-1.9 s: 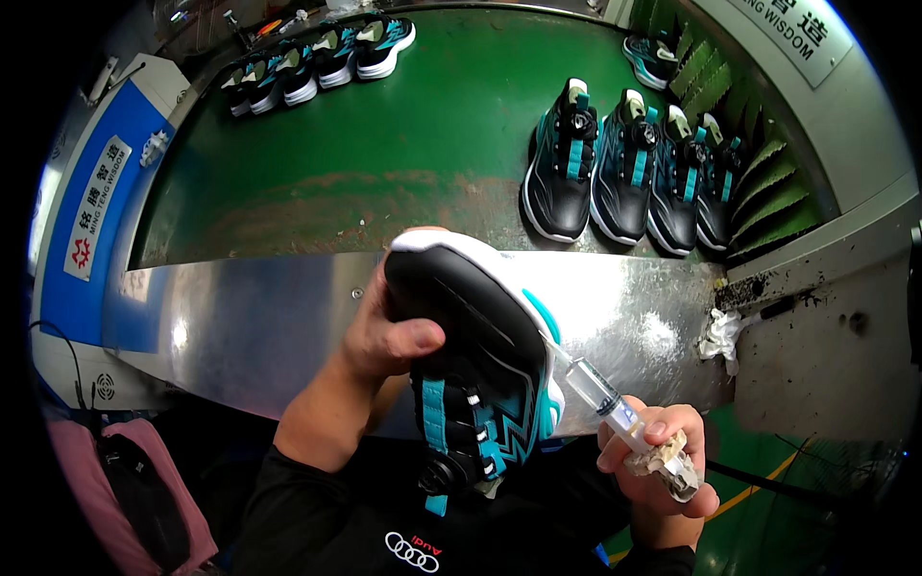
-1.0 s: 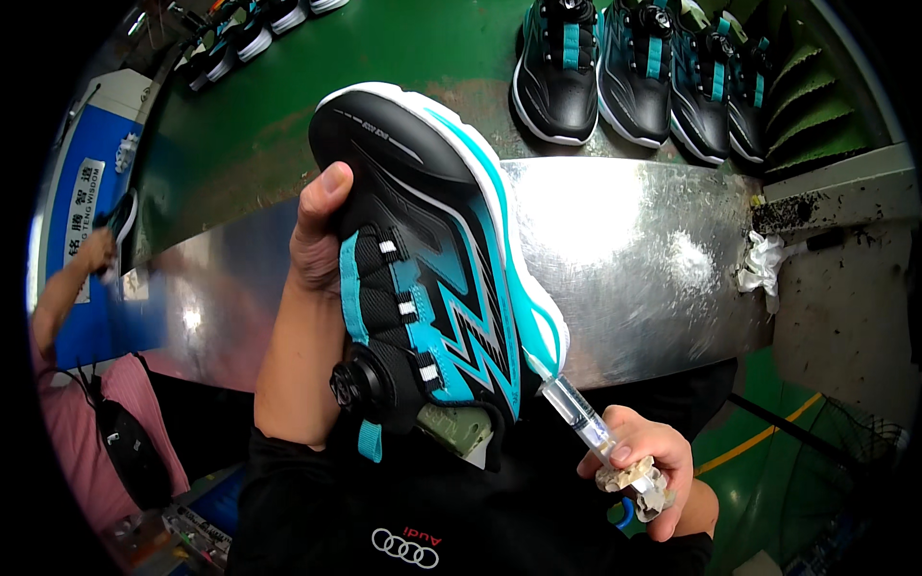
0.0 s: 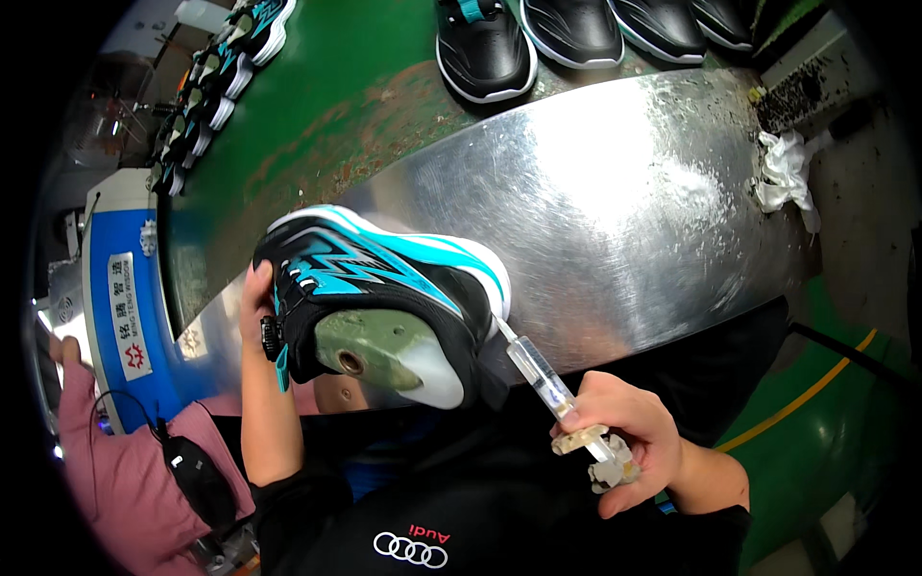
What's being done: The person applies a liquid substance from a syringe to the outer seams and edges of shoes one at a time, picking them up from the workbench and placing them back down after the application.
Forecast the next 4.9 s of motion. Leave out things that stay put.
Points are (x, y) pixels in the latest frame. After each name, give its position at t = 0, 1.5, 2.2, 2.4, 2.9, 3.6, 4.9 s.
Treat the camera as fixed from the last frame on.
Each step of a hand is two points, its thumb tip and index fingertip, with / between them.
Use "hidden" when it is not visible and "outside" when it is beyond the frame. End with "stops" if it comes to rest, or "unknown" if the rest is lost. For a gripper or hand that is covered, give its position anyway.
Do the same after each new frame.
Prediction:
clear syringe with taped plunger: (553, 392) (551, 488) (670, 534) (674, 523) (660, 500) (653, 474) (665, 217)
black and teal sneaker: (386, 300) (419, 350) (490, 336) (494, 334) (494, 314) (499, 291) (418, 29)
left hand: (264, 262)/(293, 237) (426, 471)/(472, 400) (554, 425)/(583, 396) (565, 416)/(593, 385) (578, 401)/(604, 372) (589, 391)/(635, 347) (397, 77)/(414, 84)
right hand: (593, 519)/(562, 423) outside/(553, 532) outside outside (591, 564)/(614, 542) (596, 521)/(607, 510) (615, 297)/(653, 227)

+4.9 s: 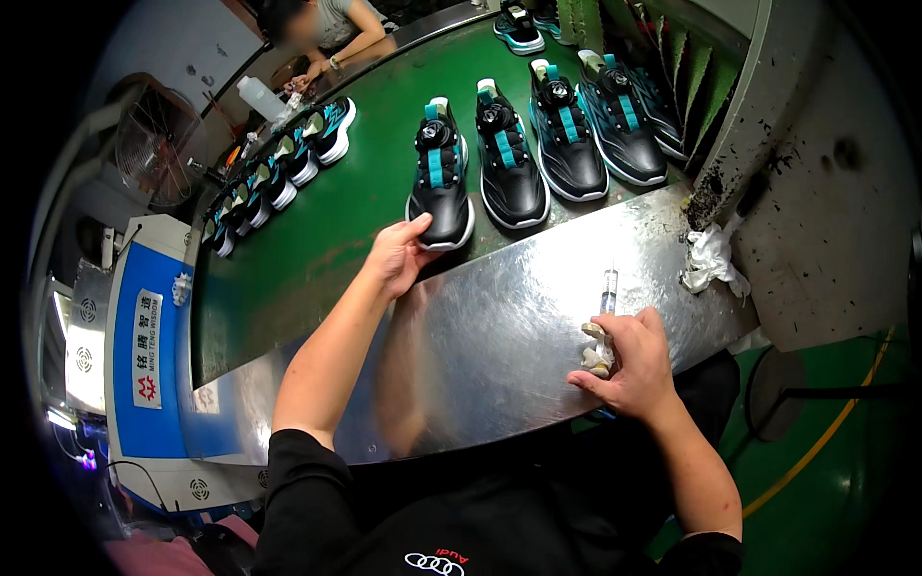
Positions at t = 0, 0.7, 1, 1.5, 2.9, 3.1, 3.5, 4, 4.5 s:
clear syringe with taped plunger: (605, 314) (625, 326) (648, 337) (626, 351) (586, 327) (586, 328) (643, 352) (632, 375) (500, 388)
black and teal sneaker: (439, 180) (460, 175) stops
black and teal sneaker: hidden hidden hidden (220, 316) (269, 340) (326, 348) (398, 340) (409, 332) (416, 380)
left hand: (424, 216)/(435, 222) (457, 307)/(455, 322) (479, 330)/(468, 337) (482, 320)/(484, 315) (225, 351)/(236, 370) (294, 410)/(309, 432) (317, 308)/(332, 317) (355, 258)/(367, 244) (350, 376)/(352, 298)
right hand: (573, 377)/(596, 322) (588, 382)/(618, 331) (616, 395)/(647, 337) (597, 406)/(627, 340) (560, 386)/(578, 336) (560, 389)/(579, 338) (611, 393)/(641, 331) (610, 443)/(636, 367) (648, 546)/(533, 401)

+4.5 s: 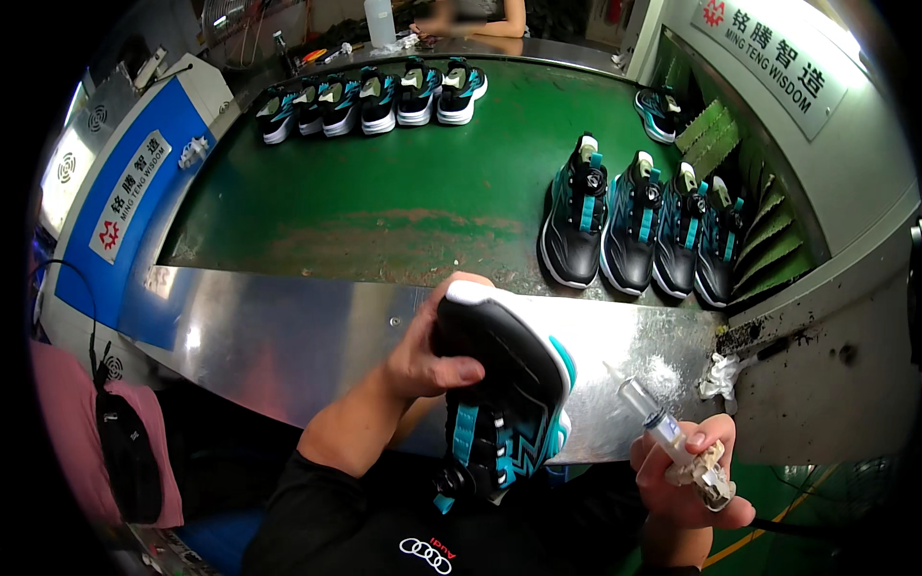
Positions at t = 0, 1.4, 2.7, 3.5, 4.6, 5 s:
clear syringe with taped plunger: (663, 429) (614, 423) (574, 475) (568, 469) (552, 474) (573, 525)
black and teal sneaker: (501, 392) (499, 398) (490, 353) (452, 372) (466, 411) (476, 414)
left hand: (479, 374)/(496, 293) (473, 393)/(489, 302) (425, 268)/(474, 261) (381, 270)/(395, 284) (401, 490)/(428, 447) (444, 510)/(492, 466)
right hand: (749, 521)/(690, 442) (725, 507)/(646, 443) (629, 562)/(590, 495) (595, 547)/(574, 487) (555, 557)/(554, 492) outside/(578, 552)

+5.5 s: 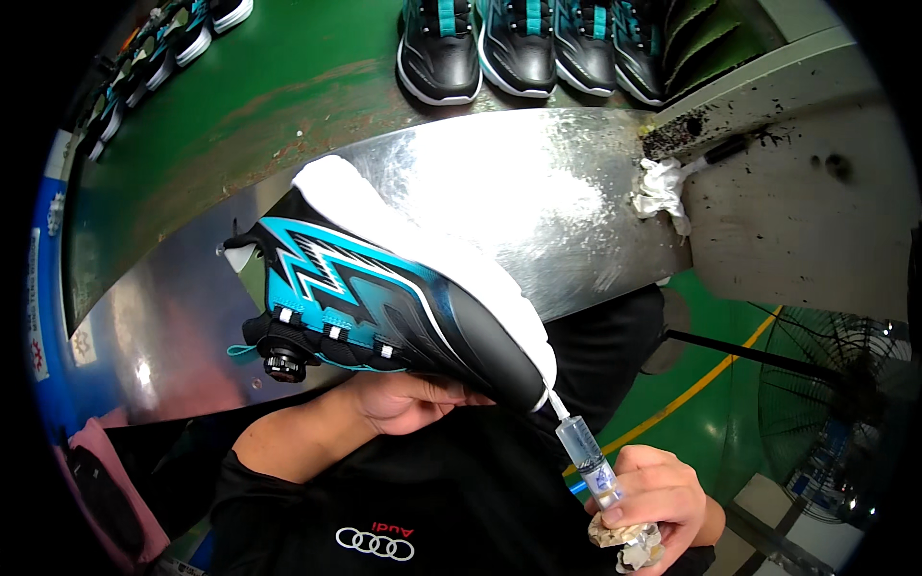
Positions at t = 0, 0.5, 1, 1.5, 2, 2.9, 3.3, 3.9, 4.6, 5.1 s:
clear syringe with taped plunger: (594, 468) (593, 446) (575, 431) (566, 419) (637, 381) (573, 321) (608, 256) (616, 238) (606, 249) (583, 279)
black and teal sneaker: (396, 295) (426, 277) (421, 253) (419, 240) (375, 275) (400, 22) stops
left hand: (450, 392)/(483, 358) (485, 358)/(505, 328) (500, 342)/(521, 313) (509, 331)/(539, 295) (429, 381)/(473, 334) (376, 75)/(371, 93) (344, 214)/(340, 172) (344, 234)/(350, 186) (345, 210)/(346, 180) (100, 255)/(121, 254)
right hand: outside/(597, 535) (555, 557)/(571, 498) (528, 495)/(546, 469) (522, 477)/(537, 458) (556, 464)/(612, 418) (535, 407)/(563, 332) (596, 306)/(597, 289) (625, 289)/(624, 282) (614, 290)/(608, 285) (566, 366)/(576, 282)

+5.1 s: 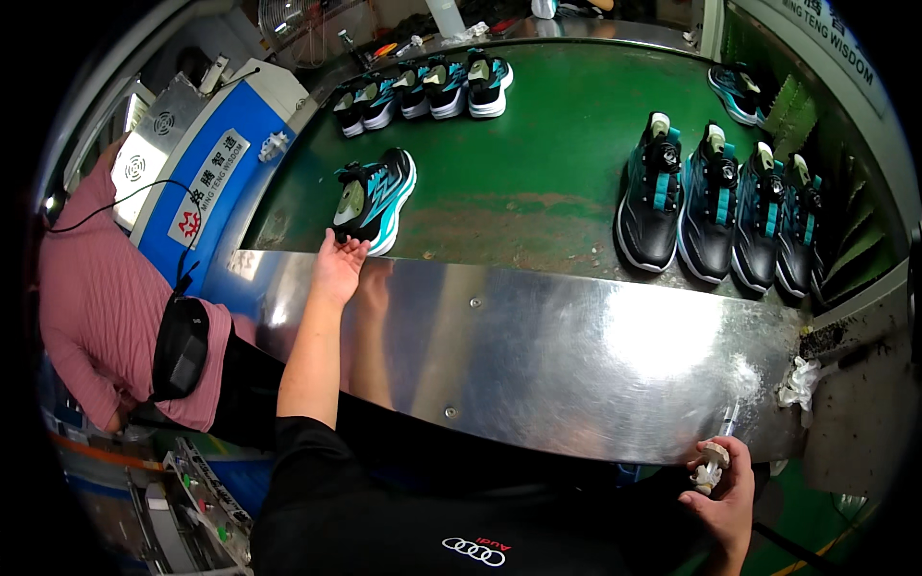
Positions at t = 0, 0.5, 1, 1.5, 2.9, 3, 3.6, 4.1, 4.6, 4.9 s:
clear syringe with taped plunger: (720, 439) (720, 442) (723, 437) (715, 456) (693, 446) (687, 442) (680, 435) (676, 433) (662, 430) (650, 447)
black and teal sneaker: (375, 202) (405, 208) (598, 336) (548, 315) (582, 402) (582, 405) (572, 395) (564, 374) (567, 337) (575, 325)
left hand: (325, 228)/(345, 241) (354, 206)/(357, 218) (525, 414)/(529, 435) (503, 212)/(491, 234) (562, 410)/(596, 317) (561, 413)/(595, 320) (554, 403)/(586, 307) (539, 363)/(568, 279) (522, 307)/(561, 256) (520, 282)/(558, 249)
right hand: (683, 499)/(714, 440) (683, 493)/(714, 442) (676, 487)/(714, 440) (677, 488)/(713, 442) (803, 554)/(721, 470) (800, 550)/(716, 468) (784, 550)/(711, 458) (743, 565)/(702, 456) (705, 555)/(678, 454) (689, 554)/(661, 468)

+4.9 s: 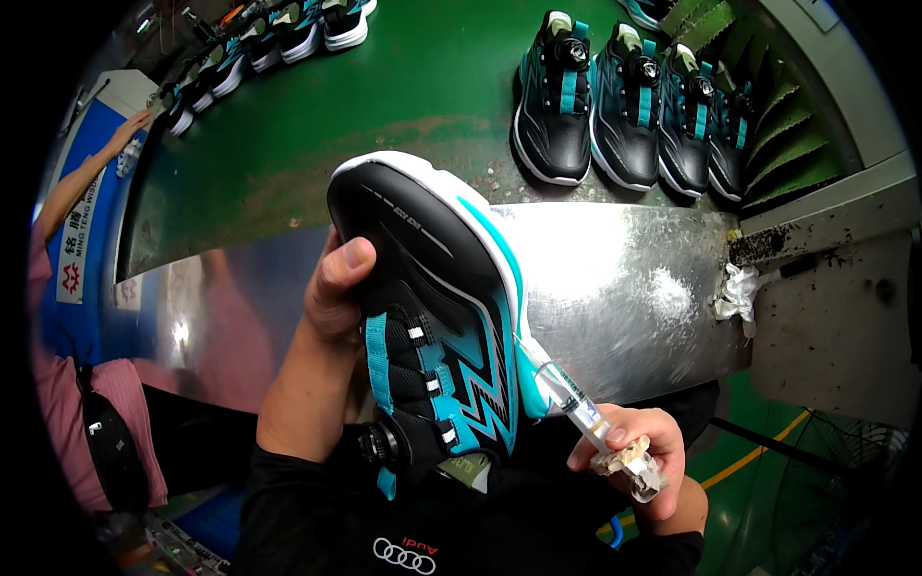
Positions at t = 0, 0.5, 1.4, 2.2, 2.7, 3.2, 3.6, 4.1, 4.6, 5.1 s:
clear syringe with taped plunger: (583, 416) (579, 454) (573, 448) (543, 433) (553, 453) (574, 520) (629, 545) (654, 534) (646, 522) (625, 505)
black and teal sneaker: (435, 310) (444, 316) (414, 328) (386, 366) (436, 373) (439, 381) (479, 383) (514, 379) (530, 373) (548, 356)
left hand: (360, 246)/(410, 186) (345, 203)/(419, 182) (329, 209)/(345, 211) (286, 393)/(290, 378) (387, 503)/(405, 421) (423, 507)/(469, 448) (510, 490)/(544, 467) (555, 465)/(579, 439) (576, 447)/(599, 418) (594, 435)/(624, 412)
right hand: (662, 528)/(604, 441) (645, 554)/(596, 481) (612, 537)/(581, 470) (552, 530)/(547, 459) (561, 558)/(556, 480) outside/(576, 550) outside outside outside/(625, 557) (579, 549)/(598, 535)

